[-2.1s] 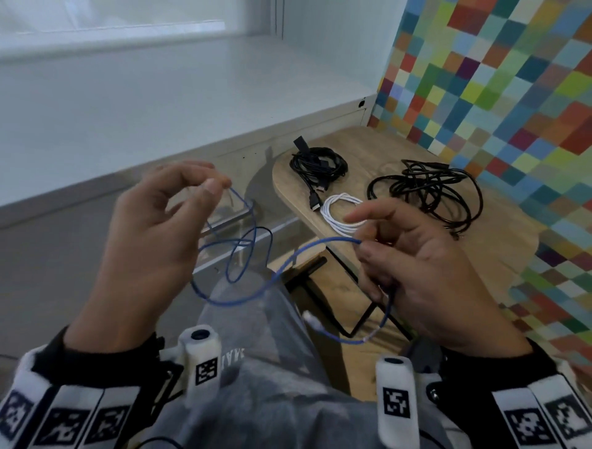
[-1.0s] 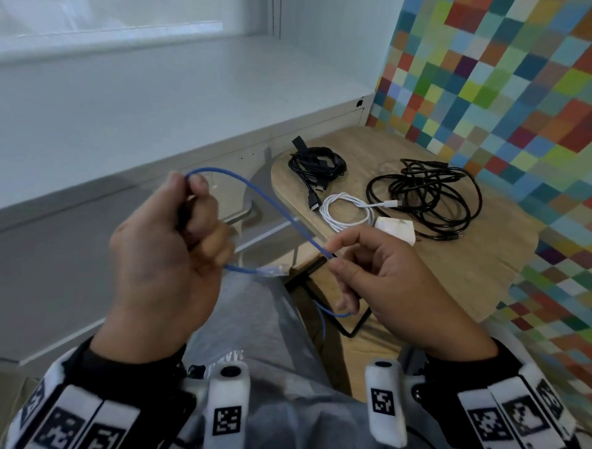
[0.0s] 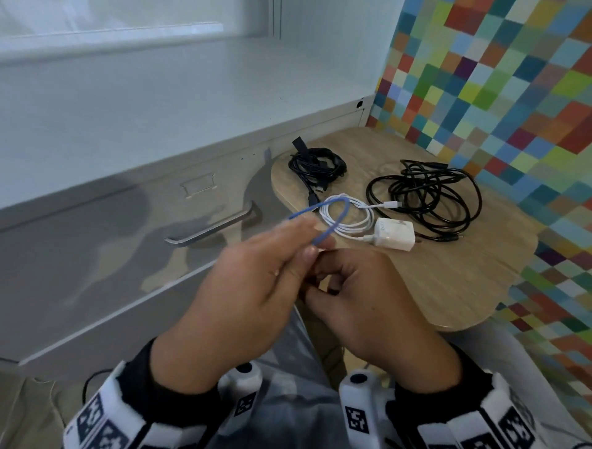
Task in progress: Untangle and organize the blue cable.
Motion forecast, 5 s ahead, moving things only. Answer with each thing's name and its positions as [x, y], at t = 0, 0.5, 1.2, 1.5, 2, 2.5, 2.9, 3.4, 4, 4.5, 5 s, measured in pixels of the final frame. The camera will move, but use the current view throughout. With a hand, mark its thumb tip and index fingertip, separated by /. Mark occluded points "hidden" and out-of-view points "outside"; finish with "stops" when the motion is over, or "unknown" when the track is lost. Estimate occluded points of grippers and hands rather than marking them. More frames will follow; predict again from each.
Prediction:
blue ethernet cable: [328, 222] [307, 270] [259, 196] [252, 204] [305, 234] [307, 270] [314, 267] [312, 260] [290, 236] [290, 230] [193, 179]
left hand: [307, 244]/[330, 233] [284, 239]/[291, 286] [183, 176]/[190, 194] [207, 181]/[225, 210] [308, 247]/[294, 268] [297, 252]/[275, 285] [302, 249]/[285, 286] [298, 244]/[315, 259] [242, 207]/[243, 232] [240, 206]/[238, 231] [125, 165]/[128, 181]
right hand: [293, 287]/[295, 299] [325, 268]/[335, 258] [350, 253]/[344, 254] [337, 258]/[334, 260] [315, 281]/[313, 269] [311, 283]/[304, 243] [333, 260]/[324, 254] [342, 232]/[327, 244] [338, 266]/[338, 265] [356, 242]/[347, 248] [372, 235]/[370, 231]

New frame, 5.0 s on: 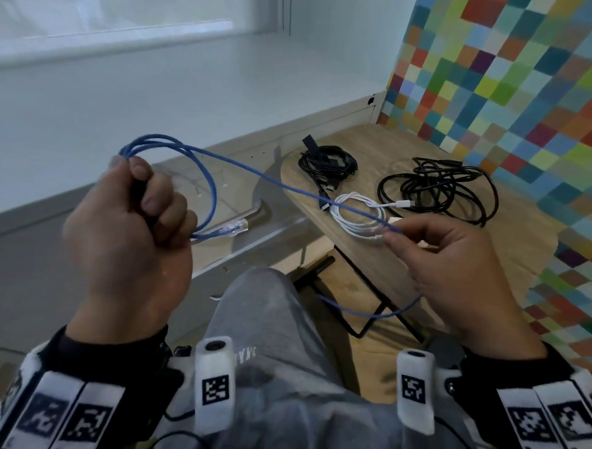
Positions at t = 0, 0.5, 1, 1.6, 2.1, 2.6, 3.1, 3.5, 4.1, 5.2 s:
blue ethernet cable: [205, 178] [321, 223] [335, 266] [329, 293] [331, 267] [244, 200] [310, 212] [331, 260] [312, 277] [320, 246]
left hand: [139, 163]/[142, 180] [314, 243]/[311, 266] [324, 260]/[321, 297] [304, 241]/[286, 279] [283, 221]/[286, 248] [188, 179]/[193, 194] [309, 231]/[308, 258] [326, 260]/[312, 291] [278, 224]/[267, 255] [283, 217]/[288, 252]
right hand: [386, 234]/[384, 230] [309, 285]/[296, 291] [329, 280]/[341, 276] [359, 235]/[354, 232] [396, 243]/[380, 229] [381, 240]/[376, 242] [317, 285]/[299, 295] [318, 286]/[329, 284] [380, 226]/[374, 212] [319, 270]/[322, 217]

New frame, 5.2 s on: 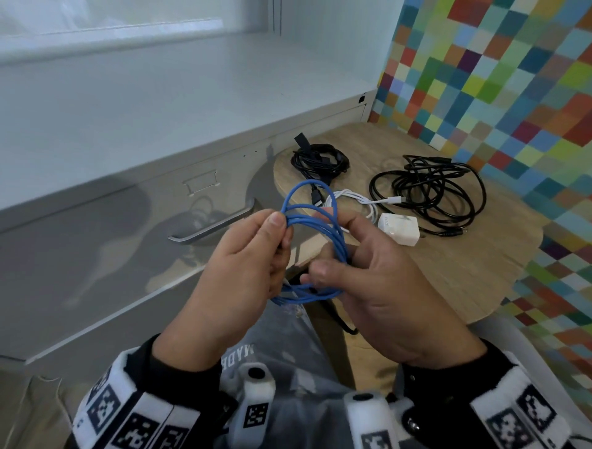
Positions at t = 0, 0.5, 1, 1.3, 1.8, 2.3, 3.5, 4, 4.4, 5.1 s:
blue ethernet cable: [313, 243] [289, 212] [268, 219] [283, 216] [297, 223] [270, 210] [318, 191] [320, 202] [313, 205] [332, 207]
left hand: [276, 214]/[282, 248] [259, 201]/[264, 238] [211, 185]/[220, 215] [221, 189]/[232, 220] [241, 198]/[254, 231] [201, 195]/[227, 223] [264, 214]/[295, 219] [276, 219]/[300, 226] [274, 218]/[296, 224] [282, 222]/[304, 228]
right hand: [313, 265]/[314, 213] [334, 248]/[340, 223] [361, 243]/[355, 235] [330, 254]/[319, 223] [304, 248]/[294, 247] [288, 277]/[297, 249] [335, 220]/[326, 213] [344, 225]/[335, 223] [345, 223]/[330, 229] [314, 244]/[338, 255]

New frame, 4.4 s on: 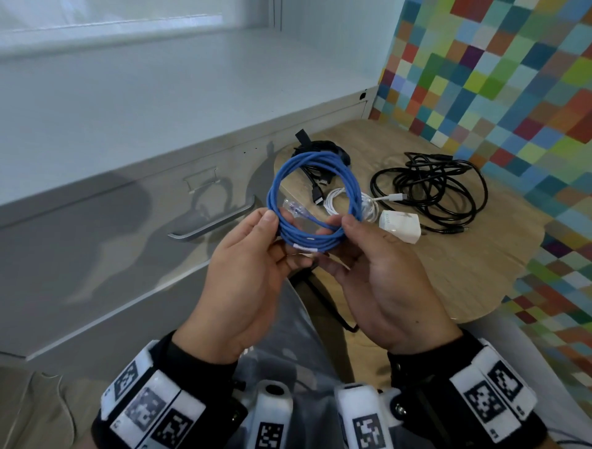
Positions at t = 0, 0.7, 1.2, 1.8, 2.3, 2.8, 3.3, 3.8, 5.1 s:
blue ethernet cable: [314, 202] [333, 204] [325, 206] [337, 211] [432, 259] [461, 261] [457, 265] [451, 186] [469, 168]
left hand: [275, 214]/[297, 221] [282, 218]/[305, 225] [304, 219]/[305, 223] [315, 214]/[318, 198] [424, 251]/[418, 209] [446, 233]/[444, 220] [432, 257]/[449, 220] [441, 201]/[427, 152] [418, 181]/[436, 189]
right hand: [346, 220]/[331, 226] [314, 241]/[339, 252] [329, 230]/[332, 218] [387, 223]/[387, 189] [487, 213]/[485, 202] [492, 236]/[491, 223] [471, 284]/[473, 262] [504, 245]/[524, 237] [486, 215]/[467, 198]

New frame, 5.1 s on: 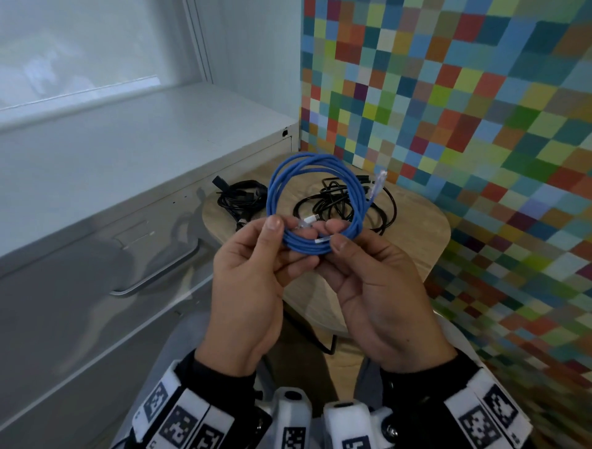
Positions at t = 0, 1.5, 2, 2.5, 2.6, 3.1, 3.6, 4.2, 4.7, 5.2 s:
blue ethernet cable: [316, 203] [340, 200] [343, 206] [346, 211] [346, 212] [359, 223] [359, 224] [354, 232] stops
left hand: [273, 222]/[296, 223] [295, 204]/[310, 216] [304, 207]/[317, 220] [307, 214]/[322, 222] [308, 216]/[324, 220] [327, 228]/[342, 210] [322, 237]/[330, 220] [318, 242]/[333, 231] [326, 242]/[334, 231] [318, 245]/[327, 238]
right hand: [338, 240]/[325, 227] [319, 253]/[346, 240] [330, 250]/[339, 240] [341, 247]/[341, 240] [342, 248]/[341, 243] [343, 248]/[341, 248] [343, 250]/[341, 245] [345, 247]/[342, 245] [346, 245]/[344, 244] [342, 254]/[344, 252]

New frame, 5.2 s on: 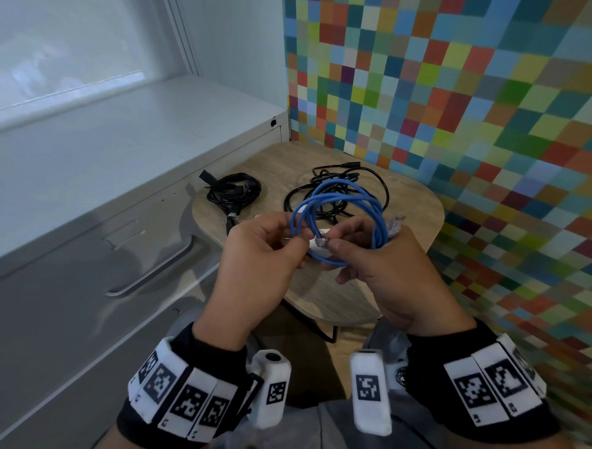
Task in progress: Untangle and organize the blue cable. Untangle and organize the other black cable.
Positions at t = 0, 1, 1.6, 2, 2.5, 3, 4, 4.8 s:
blue ethernet cable: [339, 220] [328, 211] [289, 170] [280, 165] stops
long tangled black cable: [335, 193] [335, 193] [335, 193] [335, 193] [358, 192] [401, 194] [365, 170] [230, 271]
left hand: [306, 235]/[314, 227] [300, 215]/[303, 211] [270, 164]/[268, 168] [263, 157]/[259, 161] [346, 205]/[352, 171] [371, 211]/[392, 171] [288, 243]/[294, 208] [221, 282]/[221, 253]
right hand: [331, 243]/[333, 241] [341, 223]/[340, 209] [332, 214]/[340, 187] [340, 189]/[343, 168] [392, 193]/[391, 176] [438, 203]/[443, 184] [451, 149]/[387, 166] [314, 240]/[306, 214]

